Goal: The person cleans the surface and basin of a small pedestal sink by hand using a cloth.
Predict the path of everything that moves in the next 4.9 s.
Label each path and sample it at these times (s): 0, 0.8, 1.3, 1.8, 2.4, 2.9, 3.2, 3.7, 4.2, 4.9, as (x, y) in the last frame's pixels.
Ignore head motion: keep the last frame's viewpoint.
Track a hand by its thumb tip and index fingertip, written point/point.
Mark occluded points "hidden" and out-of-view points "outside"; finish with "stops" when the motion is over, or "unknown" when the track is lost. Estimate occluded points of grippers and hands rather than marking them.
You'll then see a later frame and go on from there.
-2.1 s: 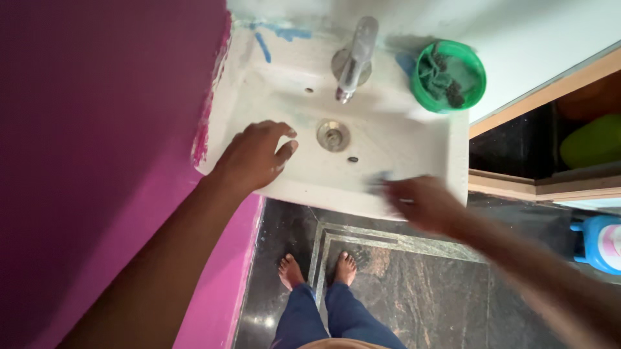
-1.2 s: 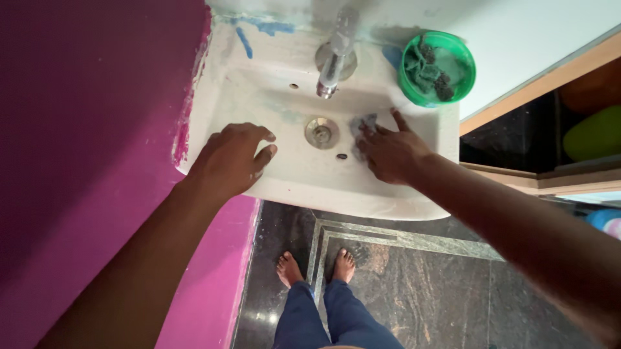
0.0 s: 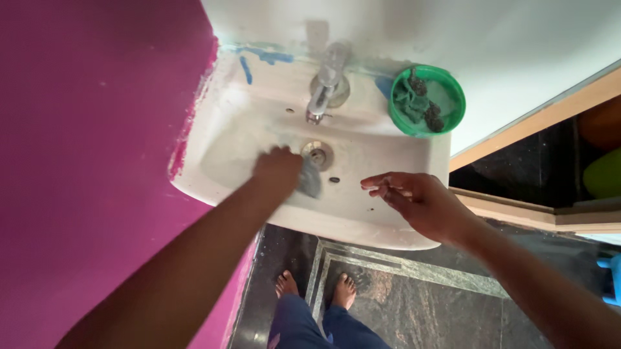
small blue-grey cleaning cloth: (309, 177) (317, 154) (315, 151) (301, 161) (306, 154) (286, 166) (300, 126) (299, 108) (284, 68) (294, 86)
left hand: (290, 175)/(291, 167) (297, 152)/(313, 139) (293, 152)/(304, 141) (278, 163)/(294, 154) (284, 150)/(300, 137) (275, 170)/(265, 161) (302, 124)/(301, 120) (309, 111)/(304, 106) (274, 91)/(287, 82) (288, 109)/(294, 103)
right hand: (380, 192)/(367, 187) (361, 173)/(348, 170) (365, 177)/(354, 174) (367, 169)/(355, 163) (361, 174)/(349, 169) (365, 162)/(352, 155) (353, 149)/(342, 145) (351, 137)/(340, 136) (376, 148)/(360, 140) (388, 134)/(384, 136)

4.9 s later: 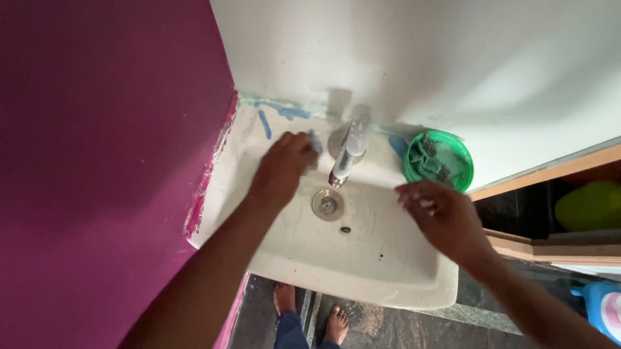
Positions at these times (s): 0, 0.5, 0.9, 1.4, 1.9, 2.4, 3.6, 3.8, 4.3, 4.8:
small blue-grey cleaning cloth: (312, 144) (297, 169) (256, 213) (256, 199) (401, 177) (370, 163) (439, 183) (405, 266) (344, 257) (374, 248)
green plastic bowl with scrubbers: (438, 163) (434, 169) (294, 150) (272, 120) (262, 118) stops
left hand: (306, 166)/(312, 161) (306, 171)/(299, 156) (268, 210)/(260, 197) (250, 199)/(240, 191) (302, 182)/(307, 165) (308, 158)/(318, 143) (309, 155)/(320, 142) (307, 155)/(318, 140) (305, 155)/(316, 141) (299, 171)/(310, 155)
right hand: (407, 200)/(402, 199) (412, 199)/(415, 193) (312, 207)/(309, 195) (278, 168)/(270, 145) (413, 184)/(412, 167) (377, 179)/(364, 167) (448, 192)/(442, 178) (411, 267)/(402, 265) (358, 264)/(344, 255) (373, 263)/(373, 263)

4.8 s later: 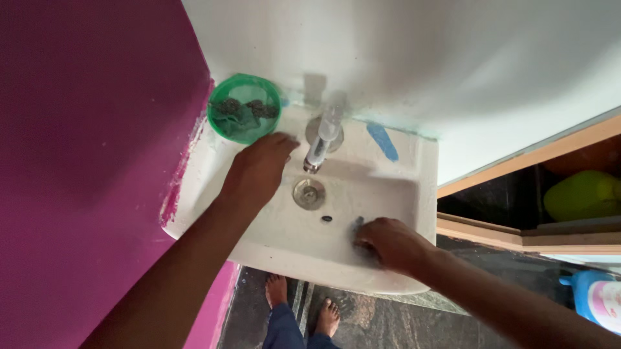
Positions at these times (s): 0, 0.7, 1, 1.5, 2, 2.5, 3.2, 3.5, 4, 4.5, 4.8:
small blue-grey cleaning cloth: (360, 236) (380, 201) (391, 215) (425, 265) (413, 270) (346, 262) (228, 218) (286, 238) (237, 220) (208, 190) (242, 180)
left hand: (284, 159)/(295, 144) (370, 217)/(371, 206) (378, 233)/(383, 214) (408, 271)/(416, 250) (394, 277)/(404, 262) (341, 274)/(347, 260) (222, 226)/(233, 216) (277, 252)/(274, 238) (230, 234)/(240, 222) (202, 197)/(206, 190) (225, 184)/(229, 179)
right hand: (359, 250)/(359, 250) (457, 204)/(444, 196) (451, 210)/(436, 200) (454, 212)/(438, 204) (438, 219)/(421, 208) (408, 227)/(396, 216) (377, 219)/(364, 209) (368, 221)/(356, 212) (371, 222)/(358, 213) (333, 221)/(322, 210) (262, 161)/(254, 150)

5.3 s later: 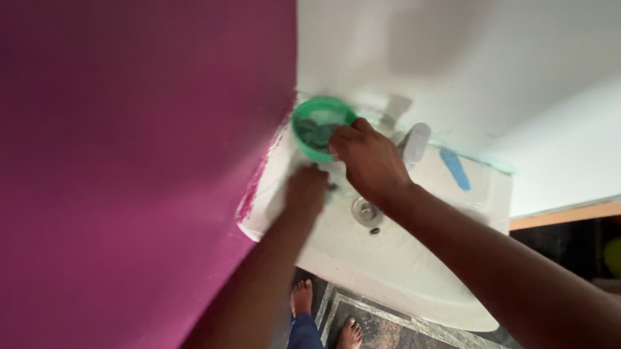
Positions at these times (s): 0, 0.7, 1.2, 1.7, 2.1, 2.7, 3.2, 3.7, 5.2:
small blue-grey cleaning cloth: (330, 181) (340, 142) (360, 121) (321, 151) (323, 183) (352, 194) (348, 195) (353, 211) (378, 213)
green plastic bowl with scrubbers: (324, 129) (472, 183) stops
left hand: (332, 176)/(327, 178) (331, 154)/(336, 138) (353, 135)/(362, 124) (316, 162)/(314, 151) (325, 184)/(314, 177) (351, 193)/(347, 188) (355, 189)/(361, 191) (351, 192)/(363, 194) (375, 189)/(380, 189)
right hand: (353, 151)/(335, 151) (480, 220)/(479, 215) (472, 220)/(479, 208) (399, 150)/(400, 141) (416, 150)/(421, 138) (412, 152)/(422, 140) (365, 179)/(358, 178) (352, 188)/(347, 179) (403, 199)/(397, 191)

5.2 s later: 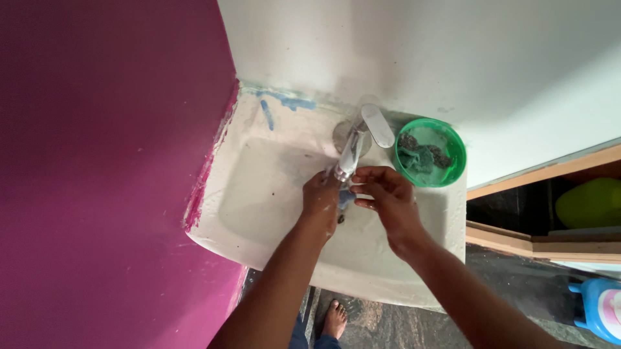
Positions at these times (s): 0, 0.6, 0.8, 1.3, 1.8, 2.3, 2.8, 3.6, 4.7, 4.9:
small blue-grey cleaning cloth: (344, 197) (316, 195) (307, 194) (281, 193) (352, 232) (323, 206) (336, 206) (329, 199) (288, 107) (315, 109)
left hand: (339, 172)/(345, 171) (339, 172)/(340, 175) (312, 155)/(311, 167) (278, 167)/(281, 176) (313, 180)/(320, 184) (310, 168)/(325, 172) (331, 167)/(343, 167) (302, 156)/(323, 176) (283, 121)/(278, 95) (316, 133)/(320, 109)
right hand: (365, 182)/(358, 173) (376, 187)/(368, 178) (346, 178)/(332, 184) (321, 185)/(331, 177) (354, 227)/(346, 221) (315, 174)/(312, 171) (333, 188)/(332, 164) (362, 176)/(342, 178) (337, 161)/(324, 163) (344, 109)/(320, 117)

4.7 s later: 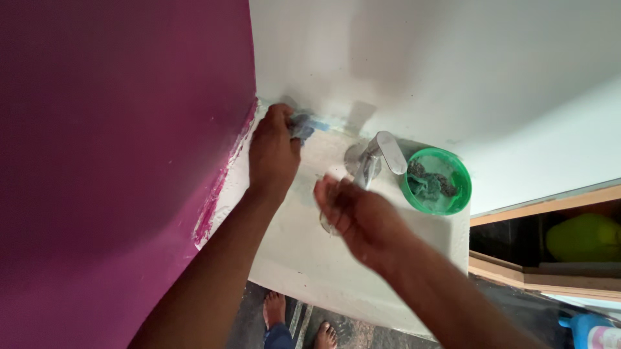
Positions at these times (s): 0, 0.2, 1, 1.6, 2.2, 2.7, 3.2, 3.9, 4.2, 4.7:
small blue-grey cleaning cloth: (301, 127) (325, 131) (294, 169) (301, 117) (261, 139) (268, 183) (292, 125) (284, 158) (312, 223) (272, 114)
left hand: (295, 139)/(293, 115) (324, 153)/(330, 132) (291, 181)/(287, 168) (290, 122)/(295, 106) (256, 149)/(255, 144) (254, 191)/(257, 186) (283, 139)/(284, 124) (281, 176)/(284, 176) (307, 205)/(307, 204) (267, 124)/(261, 115)
right hand: (344, 180)/(333, 180) (356, 134)/(334, 139) (349, 201)/(349, 205) (319, 100)/(311, 109) (336, 188)/(333, 191) (330, 200)/(333, 207) (309, 123)/(305, 127) (343, 179)/(336, 181) (345, 184)/(343, 184) (315, 157)/(304, 164)

